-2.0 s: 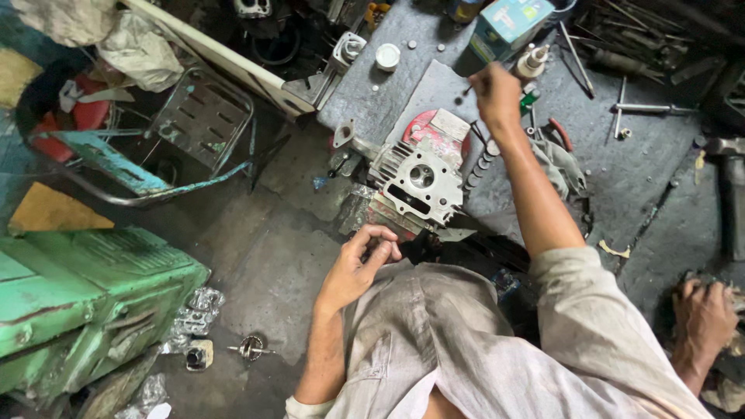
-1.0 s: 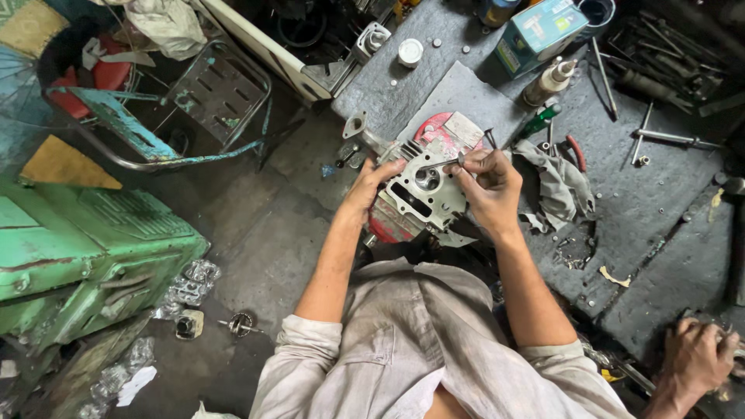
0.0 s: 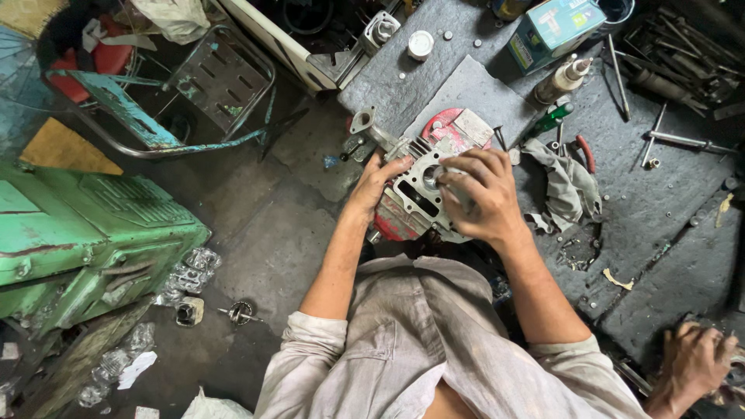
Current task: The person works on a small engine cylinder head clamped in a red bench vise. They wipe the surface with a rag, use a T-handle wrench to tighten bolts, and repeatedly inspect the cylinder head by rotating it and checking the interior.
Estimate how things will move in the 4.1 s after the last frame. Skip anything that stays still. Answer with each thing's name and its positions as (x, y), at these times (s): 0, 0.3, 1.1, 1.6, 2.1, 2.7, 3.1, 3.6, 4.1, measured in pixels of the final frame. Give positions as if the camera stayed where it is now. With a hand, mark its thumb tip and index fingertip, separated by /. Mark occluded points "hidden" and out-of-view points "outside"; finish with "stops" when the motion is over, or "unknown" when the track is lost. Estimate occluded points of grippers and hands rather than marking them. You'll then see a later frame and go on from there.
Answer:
dark steel engine valve: (438, 175) (440, 178) (452, 186) (443, 196) (449, 167) (446, 177) (440, 177) stops
left hand: (405, 161)/(403, 142) (406, 162)/(405, 139) (421, 193)/(404, 169) (427, 202)/(426, 197) (403, 174)/(389, 152) (404, 171)/(398, 143) (403, 170)/(397, 141) (402, 172)/(393, 142) (402, 171)/(390, 143)
right hand: (449, 193)/(449, 177) (454, 202)/(452, 185) (473, 190)/(471, 187) (455, 203)/(465, 189) (455, 170)/(477, 176) (451, 182)/(463, 190) (445, 204)/(442, 184) (441, 196)/(442, 174) (453, 206)/(452, 168)

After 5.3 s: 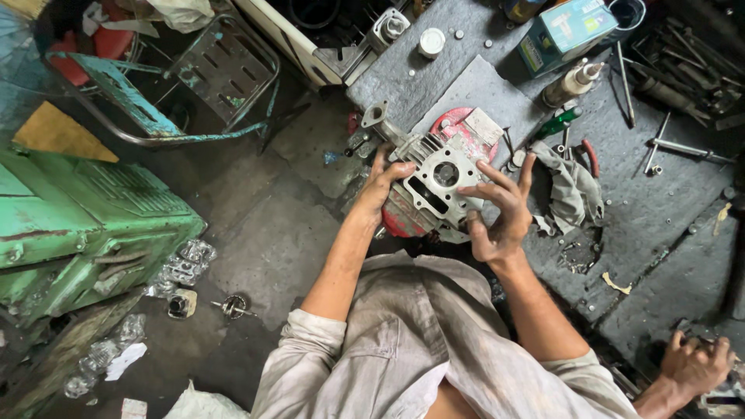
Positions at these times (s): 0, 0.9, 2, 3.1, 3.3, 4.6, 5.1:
right hand: (467, 206)/(480, 179) (458, 206)/(468, 166) (467, 171)/(481, 154) (468, 206)/(469, 173) (459, 200)/(462, 162) (456, 199)/(460, 154) (454, 204)/(466, 150)

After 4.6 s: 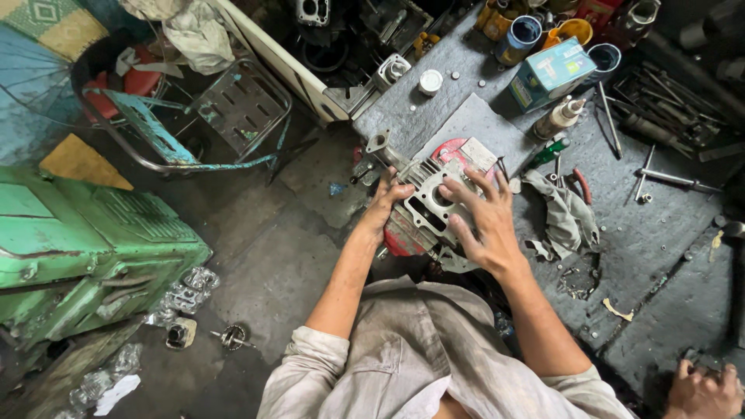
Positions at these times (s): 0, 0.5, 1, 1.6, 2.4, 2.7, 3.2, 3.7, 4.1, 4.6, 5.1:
left hand: (406, 189)/(398, 164) (406, 187)/(398, 164) (406, 186)/(397, 165) (408, 185)/(416, 163) (409, 187)/(410, 159) (407, 188)/(392, 162) (406, 188)/(407, 158) (406, 188)/(406, 158) (405, 187)/(403, 161) (405, 186)/(400, 162) (407, 189)/(415, 162)
right hand: (453, 218)/(456, 176) (452, 222)/(461, 172) (451, 233)/(462, 178) (498, 211)/(524, 186) (500, 206)/(529, 182) (454, 226)/(461, 184) (466, 219)/(467, 186) (479, 203)/(492, 182) (446, 218)/(457, 180) (454, 203)/(457, 179) (439, 206)/(438, 185)

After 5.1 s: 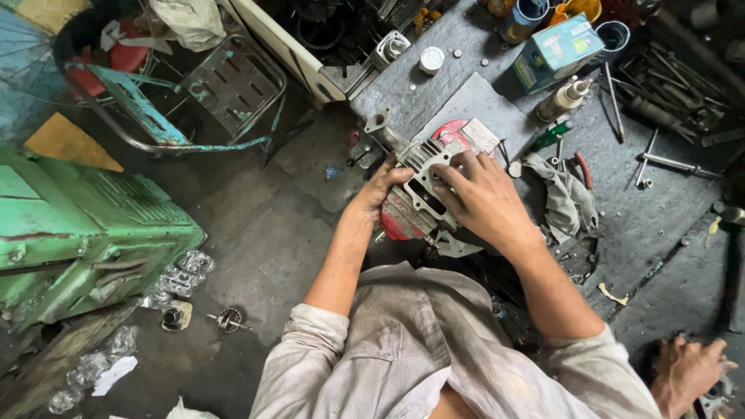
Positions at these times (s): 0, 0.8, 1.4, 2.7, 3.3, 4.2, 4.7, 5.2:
dark steel engine valve: (504, 150) (504, 150) (504, 150) (469, 188) (465, 189) (456, 185) stops
left hand: (405, 175)/(414, 147) (403, 173)/(404, 151) (368, 224)/(375, 217) (439, 252)/(441, 248) (446, 238)/(453, 224) (446, 234)/(452, 216) (449, 241)/(449, 238) (450, 238)/(450, 236)

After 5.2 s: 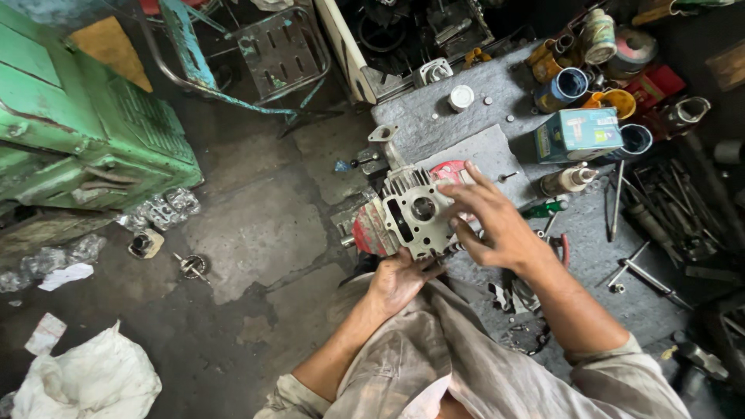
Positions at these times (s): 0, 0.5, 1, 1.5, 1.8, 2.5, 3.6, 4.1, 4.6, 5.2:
silver engine cylinder head: (417, 213) (417, 213) (417, 213) (417, 213) (417, 213) (417, 213) (417, 213) (417, 213) (417, 213) (443, 208)
dark steel engine valve: (424, 206) (422, 207) (419, 207) (419, 207) (419, 208) (443, 149) (418, 195) (428, 211) (484, 149) (552, 118)
red bench vise: (372, 229) (372, 229) (372, 229) (372, 229) (372, 229) (372, 229) (372, 229) (372, 229) (372, 229) (398, 227)
left hand: (405, 256)/(406, 255) (410, 255)/(415, 248) (412, 259)/(415, 248) (407, 255)/(418, 243) (409, 257)/(410, 247) (418, 260)/(414, 259) (421, 265)/(418, 263) (416, 268)/(414, 263) (416, 266)/(414, 264) (449, 267)/(451, 256)
right hand: (450, 229)/(431, 191) (430, 227)/(422, 215) (431, 229)/(426, 215) (432, 225)/(424, 207) (432, 223)/(426, 208) (451, 156)/(464, 150) (416, 198)/(412, 186) (436, 229)/(425, 218) (487, 104)/(482, 93) (553, 122)/(551, 117)

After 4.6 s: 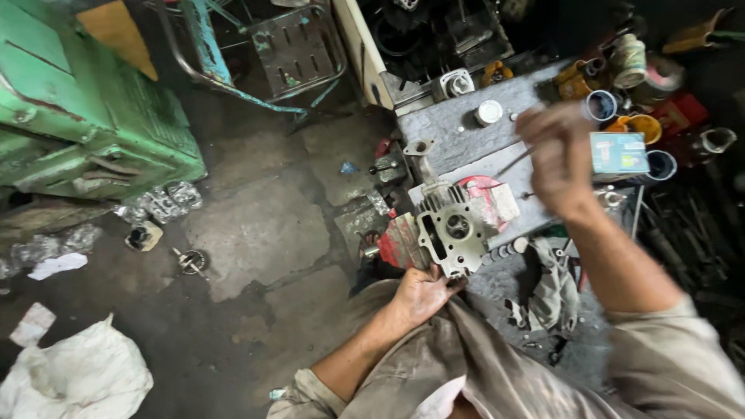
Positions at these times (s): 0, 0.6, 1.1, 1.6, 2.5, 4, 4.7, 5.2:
silver engine cylinder head: (451, 229) (471, 221) (476, 225) (466, 225) (467, 215) (526, 282) (532, 278) (532, 282)
dark steel engine valve: (513, 163) (577, 136) (537, 167) (528, 164) stops
red bench vise: (400, 243) (421, 236) (433, 241) (415, 238) (436, 242) (490, 232) stops
left hand: (435, 276)/(433, 274) (465, 278)/(466, 267) (456, 265)/(458, 270) (424, 267)/(415, 265) (374, 148)/(369, 176) (460, 236)/(486, 200) (489, 332)/(494, 339) (483, 316)/(487, 321)
right hand: (530, 121)/(524, 109) (582, 140)/(580, 135) (554, 170)/(555, 167) (553, 237)/(556, 232) (480, 245)/(468, 234) (560, 314)/(542, 273) (528, 304)/(509, 288) (566, 312)/(584, 301)

